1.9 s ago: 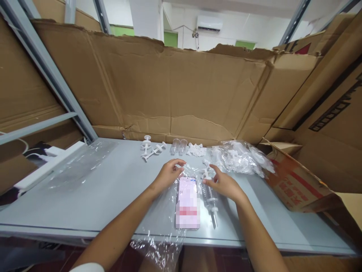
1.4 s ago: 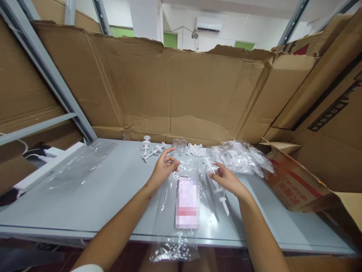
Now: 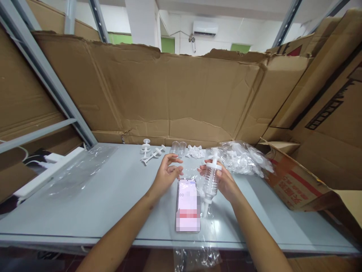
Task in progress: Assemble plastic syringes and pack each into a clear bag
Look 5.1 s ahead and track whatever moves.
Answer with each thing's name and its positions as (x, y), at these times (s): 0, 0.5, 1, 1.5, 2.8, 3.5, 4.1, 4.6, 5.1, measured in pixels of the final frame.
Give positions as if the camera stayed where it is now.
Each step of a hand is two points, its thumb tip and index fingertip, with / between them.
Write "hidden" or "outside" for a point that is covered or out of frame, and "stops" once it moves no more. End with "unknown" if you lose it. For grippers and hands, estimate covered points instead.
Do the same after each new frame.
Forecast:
clear syringe with white plunger: (212, 181) (211, 181) (211, 181) (209, 181) (208, 169) (203, 181) (201, 194) (194, 212) (202, 213)
clear plastic bag: (195, 219) (197, 216) (194, 217) (197, 217) (193, 228) (190, 229) (191, 226) (187, 227) (199, 228)
left hand: (182, 167)/(178, 158) (185, 173)/(188, 170) (185, 173)/(187, 170) (185, 174)/(185, 177) (194, 183)/(193, 186) (194, 185)/(197, 186) (192, 179)/(194, 181) stops
right hand: (216, 170)/(208, 162) (215, 171)/(209, 161) (215, 171)/(210, 161) (212, 172)/(208, 161) (214, 164)/(217, 153) (207, 169)/(205, 163) (209, 171)/(209, 157) (200, 182)/(197, 180) (201, 176)/(195, 178)

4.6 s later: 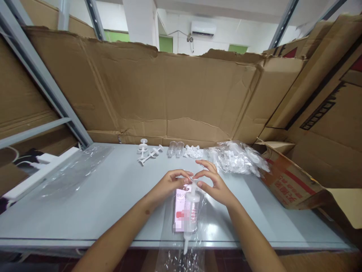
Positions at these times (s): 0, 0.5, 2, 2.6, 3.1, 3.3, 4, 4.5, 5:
clear syringe with white plunger: (191, 212) (199, 213) (192, 208) (198, 211) (203, 205) (205, 204) (195, 198) (196, 181) (194, 179)
clear plastic bag: (184, 227) (196, 228) (184, 227) (189, 227) (204, 222) (207, 222) (194, 213) (191, 174) (192, 170)
left hand: (190, 179)/(191, 182) (191, 180)/(194, 182) (189, 179)/(194, 180) (190, 181)/(193, 179) (188, 179)/(186, 183) (188, 179)/(186, 184) (177, 165)/(181, 167) (179, 167)/(175, 155) (186, 175)/(189, 170)
right hand: (197, 182)/(194, 180) (198, 175)/(192, 178) (199, 181)/(199, 183) (200, 183)/(199, 187) (198, 186)/(198, 190) (203, 177)/(201, 181) (201, 177)/(196, 166) stops

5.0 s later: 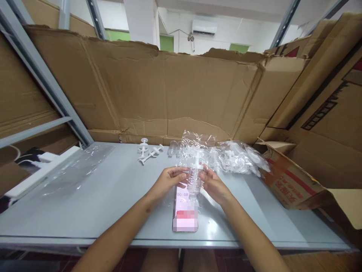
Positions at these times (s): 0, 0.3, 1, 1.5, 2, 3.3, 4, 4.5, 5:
clear syringe with white plunger: (194, 178) (194, 179) (199, 184) (225, 167) (225, 166) (227, 165) (226, 167) (217, 185) (209, 196)
clear plastic bag: (192, 169) (192, 172) (194, 174) (223, 160) (221, 159) (225, 159) (222, 161) (211, 181) (207, 192)
handful of white nozzle tips: (196, 153) (196, 153) (196, 153) (196, 153) (196, 153) (197, 156) (196, 163) (180, 145) (181, 147)
left hand: (187, 175)/(190, 170) (188, 175)/(188, 171) (187, 172)/(191, 170) (178, 163)/(179, 163) (199, 159)/(199, 151) (203, 166)/(201, 162) (202, 168)/(200, 166) (177, 136)/(180, 136) (185, 143)/(186, 148)
right hand: (200, 175)/(197, 164) (198, 177)/(193, 170) (196, 180)/(194, 171) (226, 162)/(220, 155) (227, 160)/(222, 155) (231, 158)/(226, 154) (227, 159)/(223, 156) (210, 173)/(210, 174) (199, 191)/(196, 185)

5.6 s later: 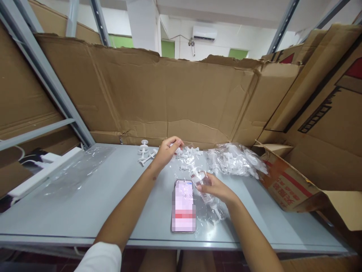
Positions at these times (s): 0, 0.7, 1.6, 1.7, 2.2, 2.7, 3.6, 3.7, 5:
clear syringe with white plunger: (206, 191) (205, 190) (214, 181) (214, 181) (223, 174) (216, 174) (226, 170) (226, 170) (210, 183)
clear plastic bag: (202, 188) (201, 187) (206, 172) (206, 170) (217, 161) (208, 166) (221, 160) (221, 160) (205, 179)
handful of white nozzle tips: (175, 147) (181, 157) (198, 172) (198, 174) (208, 179) (205, 184) (211, 184) (211, 184) (202, 203)
small white nozzle tip: (183, 168) (183, 168) (183, 168) (183, 168) (183, 168) (183, 168) (185, 166) (186, 164) (183, 141)
left hand: (181, 140)/(183, 146) (184, 144)/(185, 142) (188, 149)/(194, 140) (184, 143)/(190, 137) (188, 154)/(188, 152) (194, 159)/(196, 162) (188, 169)/(189, 159) (190, 168)/(190, 158) (188, 137)/(190, 139)
right hand: (198, 187)/(195, 180) (198, 188)/(195, 180) (209, 183)/(207, 168) (209, 182)/(208, 168) (218, 172)/(218, 159) (212, 174)/(212, 162) (223, 164)/(222, 157) (222, 164)/(221, 158) (205, 177)/(202, 171)

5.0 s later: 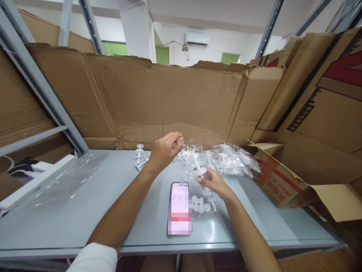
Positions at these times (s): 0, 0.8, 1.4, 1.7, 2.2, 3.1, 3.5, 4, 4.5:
clear syringe with white plunger: (205, 184) (203, 184) (204, 182) (196, 194) (185, 201) (188, 206) (190, 203) (194, 201) (190, 201)
clear plastic bag: (199, 180) (199, 181) (198, 176) (189, 192) (178, 201) (179, 206) (181, 204) (185, 204) (182, 203)
handful of white nozzle tips: (197, 204) (198, 204) (196, 201) (182, 213) (172, 223) (173, 228) (176, 228) (181, 230) (177, 224)
left hand: (180, 139)/(183, 142) (184, 146)/(186, 148) (180, 150)/(176, 134) (175, 151)/(169, 136) (174, 164)/(179, 167) (179, 171)/(183, 170) (174, 168)/(178, 168) (174, 172)/(178, 169) (168, 171)/(175, 174)
right hand: (199, 178)/(196, 172) (198, 181)/(195, 172) (200, 178)/(197, 168) (198, 181)/(191, 171) (191, 182)/(185, 176) (193, 174)/(193, 173) (196, 173)/(195, 169) (201, 170)/(198, 167) (201, 174)/(199, 171)

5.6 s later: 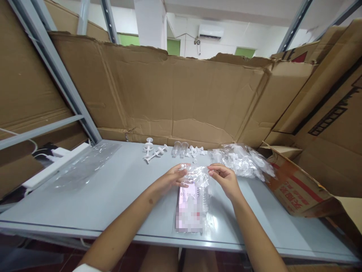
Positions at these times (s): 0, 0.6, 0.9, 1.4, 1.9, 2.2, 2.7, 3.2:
clear syringe with white plunger: (203, 198) (201, 192) (203, 192) (203, 188) stops
clear plastic bag: (193, 198) (193, 194) (196, 195) (196, 192) stops
handful of white nozzle tips: (190, 217) (189, 210) (191, 211) (192, 204) stops
left hand: (187, 170)/(191, 166) (191, 174)/(195, 171) (191, 174)/(195, 172) (192, 173)/(194, 170) (195, 175)/(192, 176) (194, 175)/(193, 176) (192, 175)/(193, 175) (192, 174)/(193, 173)
right hand: (210, 172)/(208, 169) (210, 175)/(204, 169) (208, 173)/(206, 180) (209, 170)/(206, 176) (203, 172)/(201, 171) (207, 171)/(201, 171) (208, 171)/(204, 170) (211, 169)/(206, 168)

